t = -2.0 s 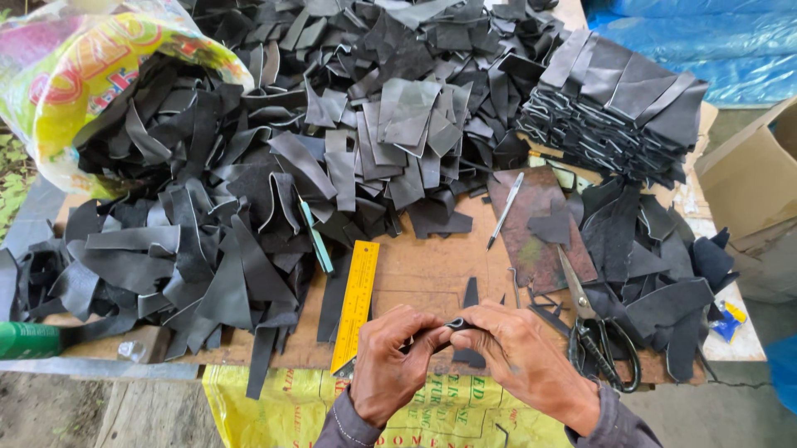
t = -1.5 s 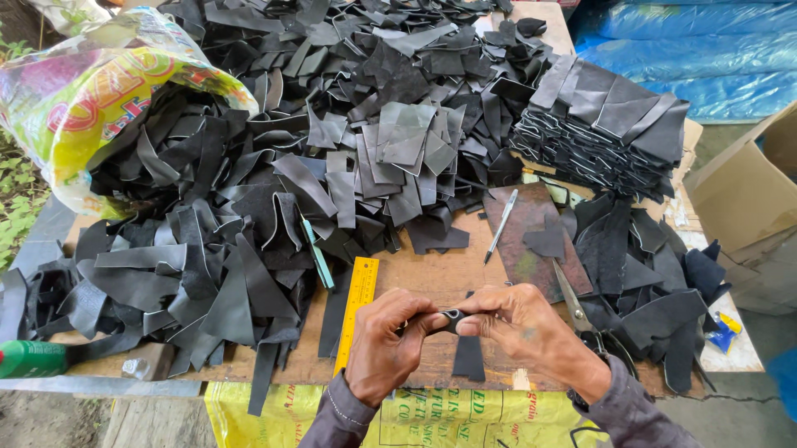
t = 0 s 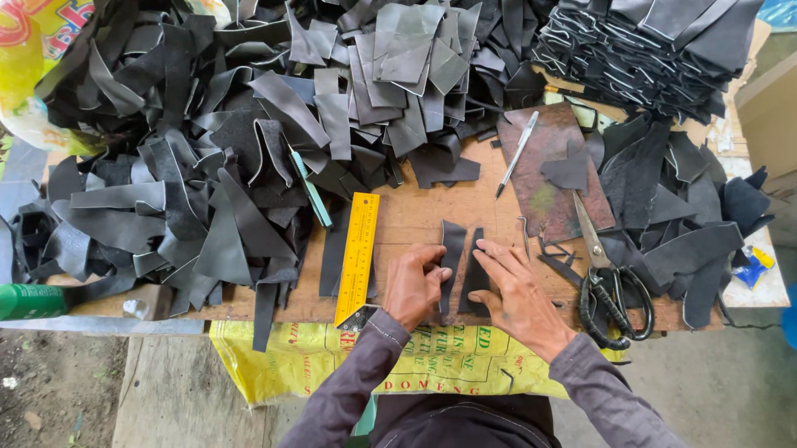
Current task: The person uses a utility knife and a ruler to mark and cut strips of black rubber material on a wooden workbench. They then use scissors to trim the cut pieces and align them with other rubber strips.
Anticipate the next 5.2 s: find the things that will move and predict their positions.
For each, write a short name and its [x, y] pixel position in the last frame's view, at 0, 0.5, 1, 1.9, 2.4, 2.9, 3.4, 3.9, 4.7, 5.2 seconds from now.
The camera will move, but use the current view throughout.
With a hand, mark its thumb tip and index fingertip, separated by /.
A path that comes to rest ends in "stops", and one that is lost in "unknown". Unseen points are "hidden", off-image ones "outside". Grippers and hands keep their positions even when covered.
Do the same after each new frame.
yellow try square ruler: [357, 258] [357, 258] [357, 258] [366, 250] [192, 168] [201, 173] stops
pointed black rubber strip: [474, 279] [477, 280] [479, 283] [464, 280] [458, 276] [460, 270] [468, 269] [467, 261] stops
wide black rubber panel: [335, 255] [335, 255] [335, 255] [335, 255] [335, 255] [342, 245] [357, 258] [409, 262] [422, 260] [420, 260]
left hand: [444, 269]/[443, 248] [451, 271]/[453, 250] [452, 273]/[444, 253] [362, 295]/[349, 289] [204, 209]/[189, 205] [353, 266]/[309, 258] [360, 286]/[327, 259] [415, 303]/[392, 262] [425, 302]/[404, 255] [422, 301]/[401, 255]
right hand: [478, 297]/[479, 252] [475, 298]/[474, 250] [467, 298]/[471, 250] [464, 299]/[468, 249] [463, 299]/[467, 249] [463, 296]/[457, 243] [462, 299]/[453, 248] [462, 298]/[452, 244] [458, 297]/[457, 239] [455, 303]/[461, 241]

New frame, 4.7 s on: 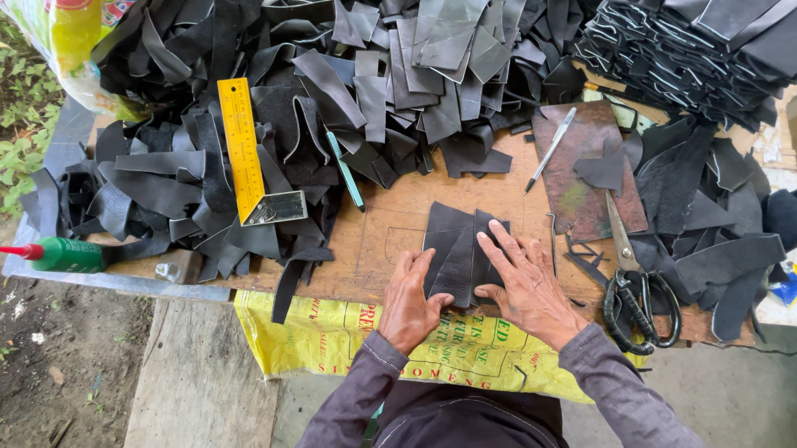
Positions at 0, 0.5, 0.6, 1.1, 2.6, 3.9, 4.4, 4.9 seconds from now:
left hand: [446, 297]/[429, 248] [444, 296]/[426, 248] [445, 297]/[427, 249] [448, 296]/[427, 250] [448, 300]/[434, 253] [436, 297]/[420, 263] [438, 302]/[428, 261] [440, 302]/[428, 262]

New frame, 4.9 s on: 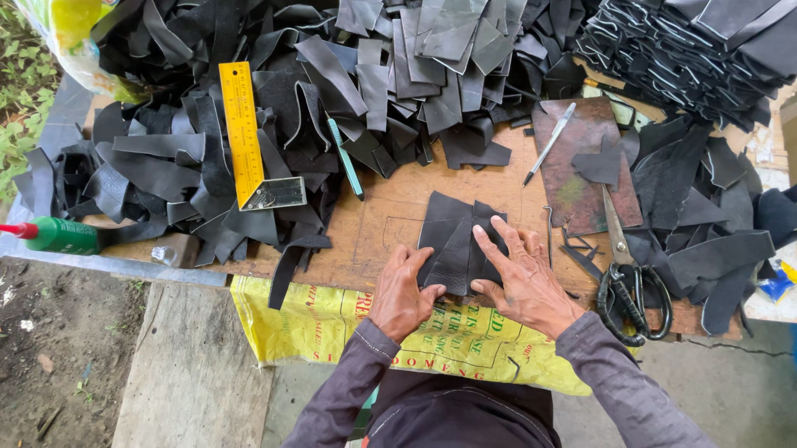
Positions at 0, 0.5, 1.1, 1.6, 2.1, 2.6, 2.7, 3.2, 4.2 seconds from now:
pointed black rubber strip: [498, 245] [497, 245] [496, 244] [498, 242] [497, 237] [497, 236] [495, 235] [495, 263] [483, 250]
wide black rubber panel: [446, 243] [445, 243] [444, 243] [445, 244] [451, 246] [453, 246] [452, 244] [406, 234] [402, 237]
left hand: [439, 290]/[428, 250] [444, 288]/[429, 247] [441, 284]/[427, 247] [440, 286]/[430, 248] [450, 289]/[447, 244] [454, 280]/[450, 240] [452, 280]/[448, 243] [403, 271]/[394, 241] [457, 303]/[446, 296]
right hand: [477, 286]/[478, 230] [478, 285]/[481, 228] [474, 291]/[478, 237] [476, 289]/[479, 235] [475, 281]/[479, 227] [479, 279]/[478, 227] [479, 280]/[478, 228] [481, 277]/[487, 230] [628, 309]/[652, 286]

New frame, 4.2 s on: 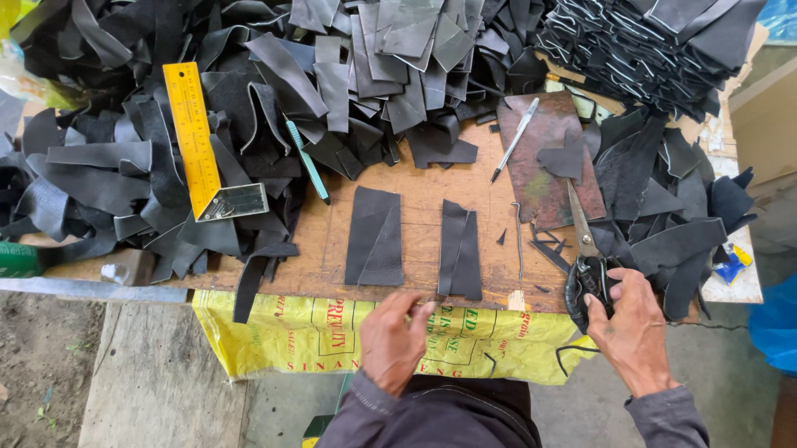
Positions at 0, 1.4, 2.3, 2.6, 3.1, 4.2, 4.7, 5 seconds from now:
black-handled scissors: [589, 251] [606, 304] [493, 350] stops
tapered black rubber strip: [452, 244] [455, 302] [462, 323] [463, 325] [463, 325] stops
left hand: [430, 302]/[420, 295] [447, 277]/[445, 252] [454, 290]/[450, 261] [455, 290]/[451, 261] [455, 291]/[453, 262] [459, 296]/[458, 268] stops
right hand: [592, 298]/[613, 275] [574, 376]/[574, 345] [469, 388]/[471, 377] [470, 384]/[469, 377] [472, 382]/[475, 384] [466, 377]/[468, 370] [472, 380]/[473, 377] [476, 383]/[475, 379]

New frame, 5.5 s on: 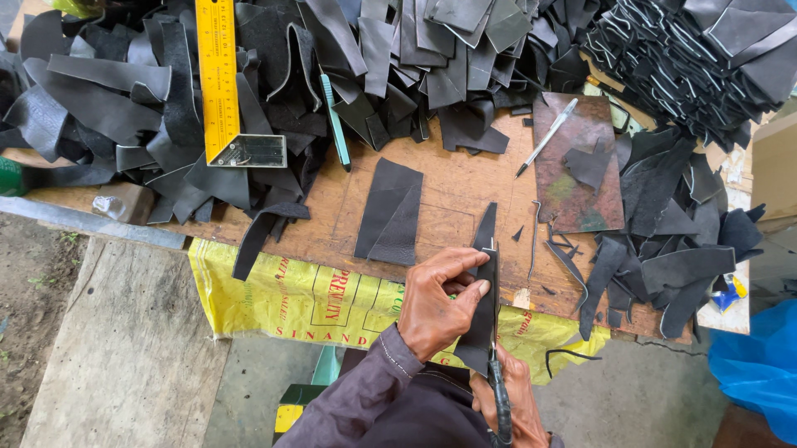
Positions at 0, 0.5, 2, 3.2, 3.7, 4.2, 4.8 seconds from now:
black-handled scissors: [493, 347] [491, 348] [525, 345] [597, 266] stops
tapered black rubber strip: [478, 321] [478, 321] [527, 312] [459, 220] [469, 227] stops
pointed black rubber strip: [487, 230] [487, 230] [487, 230] [487, 230] [487, 230] [494, 250] [498, 249]
left hand: [483, 286]/[486, 257] [481, 285]/[486, 253] [538, 280]/[552, 252] [442, 233]/[440, 233] [458, 251]/[454, 243] [455, 247]/[455, 241] [405, 226]/[391, 204]
right hand: [476, 374]/[474, 368] [475, 375]/[470, 364] [498, 352]/[494, 359] [579, 303]/[607, 285] [520, 271]/[524, 257] [483, 259]/[487, 207] [467, 269]/[491, 212]

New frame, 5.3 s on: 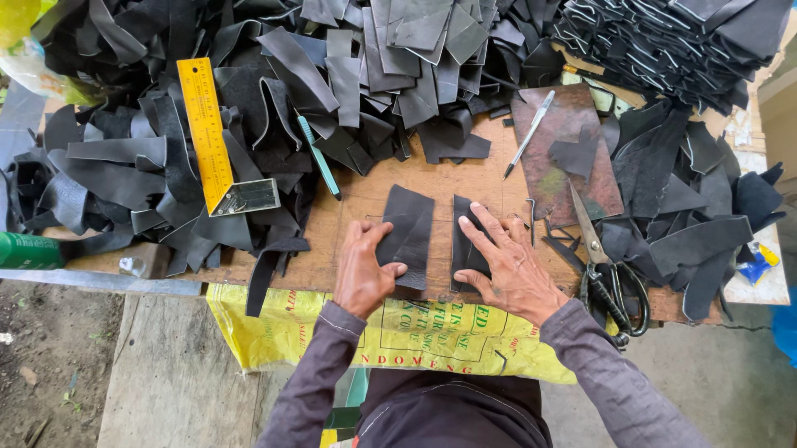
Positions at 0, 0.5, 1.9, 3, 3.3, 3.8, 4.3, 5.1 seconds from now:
tapered black rubber strip: [462, 241] [461, 241] [462, 237] [461, 236] [462, 237] [456, 224] [461, 221] [467, 221]
pointed black rubber strip: [478, 258] [475, 257] [481, 241] [481, 239] hidden hidden hidden hidden
wide black rubber panel: [406, 236] [428, 243] [431, 241] [432, 237] [437, 240] [435, 236] [438, 228] [442, 237]
left hand: [405, 267]/[388, 226] [432, 281]/[409, 225] [435, 280]/[411, 225] [411, 261]/[398, 249] [406, 264]/[400, 239] [393, 266]/[390, 249] [383, 270]/[379, 254] [188, 238]/[159, 223]
right hand: [459, 278]/[465, 221] [460, 277]/[460, 219] [461, 260]/[469, 223] [442, 282]/[454, 216] [442, 287]/[452, 214] [440, 279]/[442, 207] [452, 270]/[451, 200] [457, 267]/[458, 206]

